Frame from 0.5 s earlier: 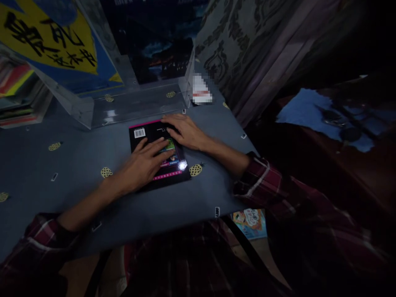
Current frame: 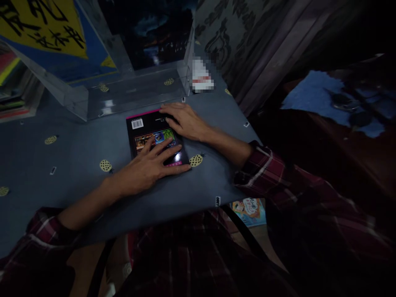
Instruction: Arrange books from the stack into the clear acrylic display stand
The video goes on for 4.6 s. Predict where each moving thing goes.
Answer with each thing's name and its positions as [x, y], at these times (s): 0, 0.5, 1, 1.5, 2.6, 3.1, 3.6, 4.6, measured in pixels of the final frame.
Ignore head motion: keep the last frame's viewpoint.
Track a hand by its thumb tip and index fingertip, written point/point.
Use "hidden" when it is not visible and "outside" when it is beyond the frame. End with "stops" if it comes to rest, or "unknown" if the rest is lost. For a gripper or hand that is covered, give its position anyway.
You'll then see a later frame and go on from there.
pink and black book with purple burst cover: [157, 142] [157, 145] [154, 147] [154, 147] [159, 147] [159, 146] [134, 145] [135, 145]
left hand: [158, 167]/[190, 167] [148, 147]/[160, 141] [148, 148]/[160, 141] [148, 148]/[160, 141] [147, 147]/[159, 139] [152, 148]/[162, 137] [168, 164]/[163, 164] [161, 142]/[155, 143]
right hand: [166, 119]/[156, 112] [164, 131]/[156, 125] [150, 196]/[142, 197] [184, 185]/[174, 188] [169, 131]/[163, 118] [170, 129]/[165, 123] [175, 122]/[166, 121] [175, 122]/[164, 120]

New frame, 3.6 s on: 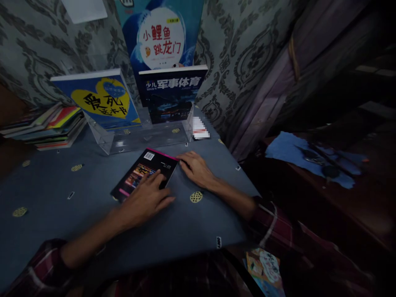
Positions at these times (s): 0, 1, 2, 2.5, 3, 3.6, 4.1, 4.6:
left hand: [172, 198]/[167, 197] [167, 176]/[162, 177] [167, 176]/[161, 176] [142, 169]/[142, 165] [139, 173]/[138, 168] [156, 200]/[156, 189] [156, 200]/[158, 193] [157, 203]/[158, 196]
right hand: [180, 161]/[173, 160] [180, 161]/[171, 159] [177, 165]/[169, 164] [175, 168]/[169, 167] [173, 168]/[163, 162] [166, 160]/[157, 157] [165, 170]/[156, 167] [166, 198]/[158, 197]

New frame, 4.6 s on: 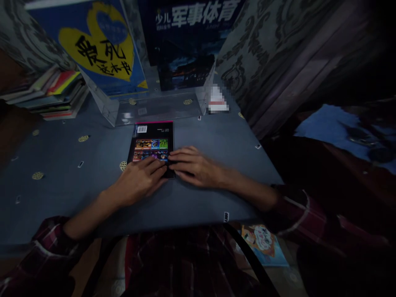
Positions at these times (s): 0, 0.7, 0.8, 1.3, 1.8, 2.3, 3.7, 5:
pink and black book with purple burst cover: [152, 149] [151, 150] [150, 149] [151, 149] [157, 131] [159, 139] [164, 147] [145, 151]
left hand: [166, 177]/[166, 170] [133, 141]/[134, 131] [133, 139]/[130, 129] [140, 143]/[137, 131] [142, 130]/[141, 114] [148, 149]/[155, 133] [177, 158]/[181, 148] [170, 147]/[164, 151]
right hand: [175, 173]/[166, 171] [175, 184]/[165, 165] [175, 184]/[166, 165] [176, 153]/[173, 140] [175, 128]/[175, 130] [185, 138]/[173, 132] [186, 129]/[177, 121] [192, 133]/[179, 133]

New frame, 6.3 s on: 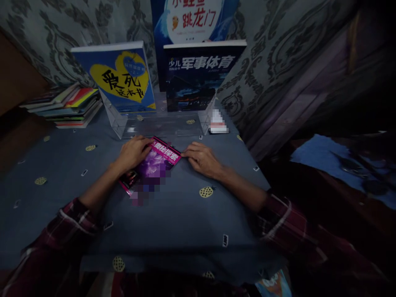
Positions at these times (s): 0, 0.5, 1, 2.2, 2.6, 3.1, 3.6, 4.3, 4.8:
pink and black book with purple burst cover: [148, 167] [157, 170] [155, 172] [156, 173] [164, 169] [182, 128] [203, 37] [192, 80] [191, 81]
left hand: [151, 146]/[154, 142] [151, 154]/[145, 154] [162, 205]/[168, 192] [147, 159]/[148, 154] [149, 156]/[152, 147] [164, 121]/[162, 113] [174, 43]/[169, 36] [166, 84]/[168, 80] [167, 88]/[167, 84]
right hand: [188, 156]/[178, 159] [185, 158]/[177, 160] [167, 178]/[161, 176] [161, 183]/[164, 157] [182, 152]/[181, 139] [201, 123]/[197, 123] [238, 25]/[223, 25] [211, 74]/[210, 68] [214, 76]/[214, 69]

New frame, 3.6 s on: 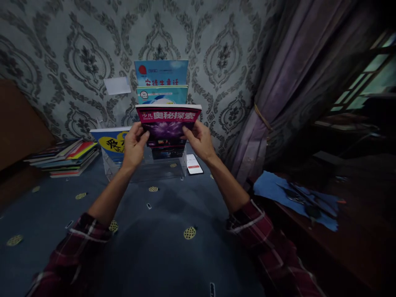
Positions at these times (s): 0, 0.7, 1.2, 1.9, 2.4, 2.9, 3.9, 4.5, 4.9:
pink and black book with purple burst cover: [168, 128] [168, 141] stops
blue book with yellow heart: [112, 144] [112, 144] [112, 144] [112, 144] [112, 144] [112, 144] [121, 144] [125, 140] [128, 133]
left hand: [153, 131]/[151, 126] [151, 144]/[153, 141] [152, 145]/[153, 142] [152, 143]/[152, 141] [153, 142]/[153, 140] [152, 147]/[151, 143] [111, 139]/[104, 135] [117, 136]/[115, 134] [119, 125]/[118, 127]
right hand: [181, 128]/[178, 122] [179, 139]/[178, 135] [182, 139]/[182, 135] [183, 137]/[180, 137] [184, 136]/[180, 136] [183, 135]/[181, 133] [179, 136]/[182, 139] stops

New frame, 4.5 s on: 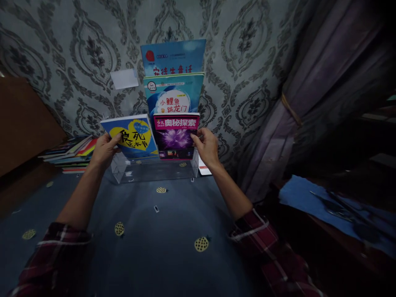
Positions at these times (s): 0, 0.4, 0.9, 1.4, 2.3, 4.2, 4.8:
pink and black book with purple burst cover: [176, 137] [176, 137] [179, 136] [183, 136] [190, 134] [175, 114] [176, 113]
blue book with yellow heart: [132, 138] [134, 131] [139, 124] [149, 127] [164, 138] [173, 138] [176, 137]
left hand: [122, 134]/[121, 132] [124, 122]/[124, 124] [126, 108]/[126, 115] [137, 122]/[133, 122] [154, 141]/[151, 140] [160, 144]/[159, 144] [160, 142]/[160, 138]
right hand: [191, 134]/[194, 138] [191, 134]/[193, 137] [190, 134]/[192, 137] [191, 134]/[192, 137] [192, 136]/[190, 131] [195, 145]/[189, 138] [195, 138]/[192, 129]

